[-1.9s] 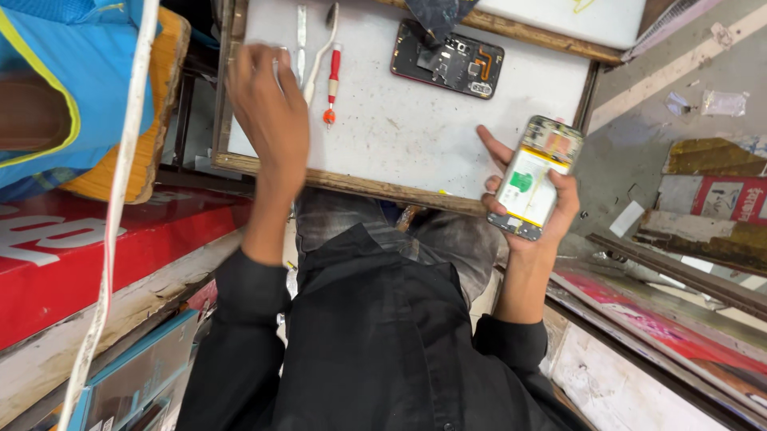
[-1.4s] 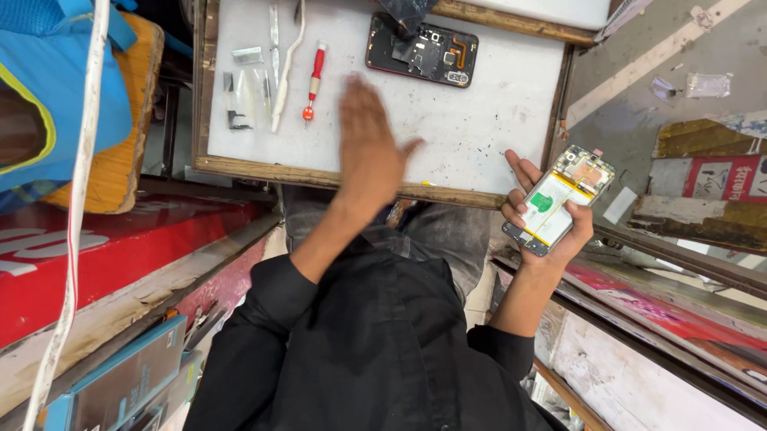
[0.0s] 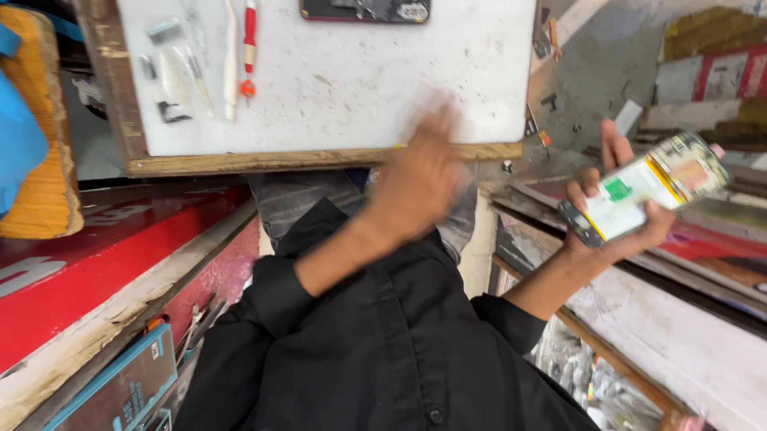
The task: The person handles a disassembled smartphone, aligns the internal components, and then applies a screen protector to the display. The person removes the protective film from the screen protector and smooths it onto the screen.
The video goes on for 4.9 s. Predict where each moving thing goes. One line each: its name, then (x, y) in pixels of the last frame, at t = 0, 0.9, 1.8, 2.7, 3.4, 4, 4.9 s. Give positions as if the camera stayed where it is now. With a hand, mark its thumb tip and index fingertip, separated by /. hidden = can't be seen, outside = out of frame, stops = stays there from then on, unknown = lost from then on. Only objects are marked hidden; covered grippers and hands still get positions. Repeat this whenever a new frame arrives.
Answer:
phone display assembly with battery and printed film: (642, 189) (629, 201) (638, 175) (604, 160) (611, 165) (622, 172) (638, 188)
yellow rubber band: hidden (634, 208) (637, 179) (606, 165) (614, 171) (623, 180) (640, 196)
left hand: (465, 177)/(448, 155) (508, 130)/(494, 59) (459, 151)/(457, 103) (433, 175)/(419, 142) (490, 213)/(503, 186) (498, 104)/(467, 36) (527, 197)/(556, 163)
right hand: (650, 200)/(629, 134) (631, 211)/(630, 145) (643, 196)/(597, 142) (612, 180)/(565, 131) (618, 187)/(572, 136) (636, 199)/(592, 150) (646, 219)/(615, 164)

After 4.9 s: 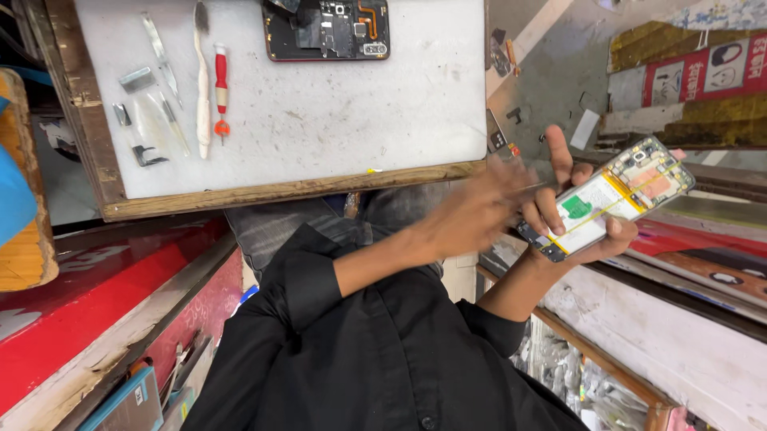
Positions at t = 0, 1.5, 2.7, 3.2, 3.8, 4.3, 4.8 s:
phone display assembly with battery and printed film: (605, 199) (507, 154) (466, 122) (467, 122) (472, 132) (432, 140) (383, 122)
orange and white flat box: hidden hidden hidden outside (348, 65) (333, 138) (333, 138)
yellow rubber band: (608, 206) (511, 161) (469, 125) (468, 126) (474, 139) (432, 149) (381, 94)
left hand: (508, 213)/(531, 179) (379, 152)/(389, 113) outside outside (331, 95)/(333, 67) (349, 176)/(345, 150) (395, 206)/(383, 181)
right hand: (617, 226)/(582, 179) (517, 166)/(477, 119) (479, 120)/(431, 87) (478, 122)/(429, 84) (485, 134)/(452, 79) (424, 144)/(419, 108) (427, 111)/(364, 90)

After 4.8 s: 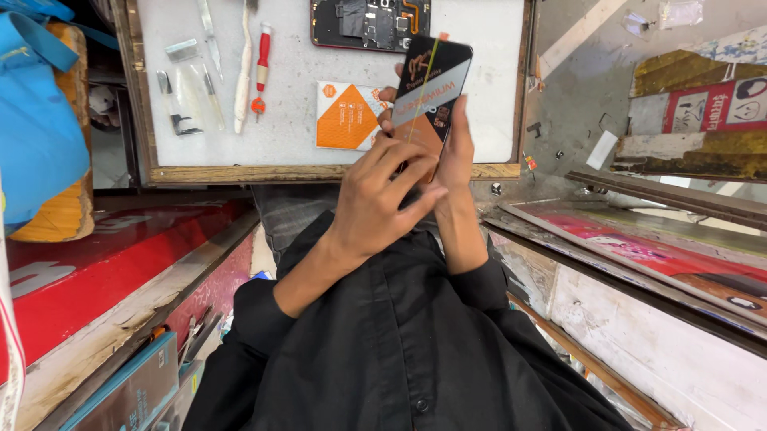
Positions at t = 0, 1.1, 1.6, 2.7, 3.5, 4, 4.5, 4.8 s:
phone display assembly with battery and printed film: (427, 105) (410, 49) (420, 45) (396, 52) stops
yellow rubber band: (427, 79) (416, 28) (427, 19) (391, 40) stops
left hand: (428, 187)/(421, 161) (366, 116)/(361, 78) (365, 111)/(360, 80) (374, 59)/(377, 48) (371, 60)/(374, 50) stops
right hand: (470, 99)/(410, 75) (412, 60)/(407, 37) (419, 58)/(412, 42) (405, 75)/(405, 46) stops

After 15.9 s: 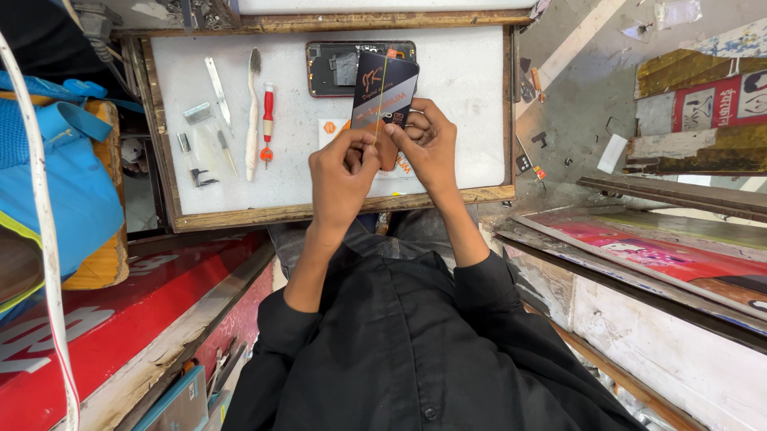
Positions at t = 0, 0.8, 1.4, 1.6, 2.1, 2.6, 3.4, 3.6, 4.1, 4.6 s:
phone display assembly with battery and printed film: (382, 110) (402, 101) (369, 134) (386, 139) (444, 130) (406, 126) (370, 127) (375, 119) (409, 95) (396, 102)
orange and white flat box: (340, 132) (340, 132) (340, 132) (340, 132) (340, 132) (340, 132) (340, 132) (340, 132) (352, 120) (345, 122)
yellow rubber band: (380, 105) (378, 124) (321, 95) (314, 94) (307, 88) (301, 83) stops
left hand: (373, 149)/(371, 143) (350, 173)/(329, 167) (316, 99)/(292, 101) (309, 90)/(289, 84) (297, 89)/(296, 80) (377, 114)/(381, 96) (352, 95)/(357, 88) (347, 96)/(347, 77) (360, 181)/(350, 130) (358, 182)/(336, 116)
right hand: (390, 127)/(398, 105) (408, 117)/(416, 102) (384, 142)/(381, 118) (392, 145)/(385, 117) (450, 111)/(400, 107) (415, 130)/(416, 100) (379, 135)/(379, 87) (387, 127)/(387, 78) (417, 104)/(427, 51) (403, 109)/(409, 66)

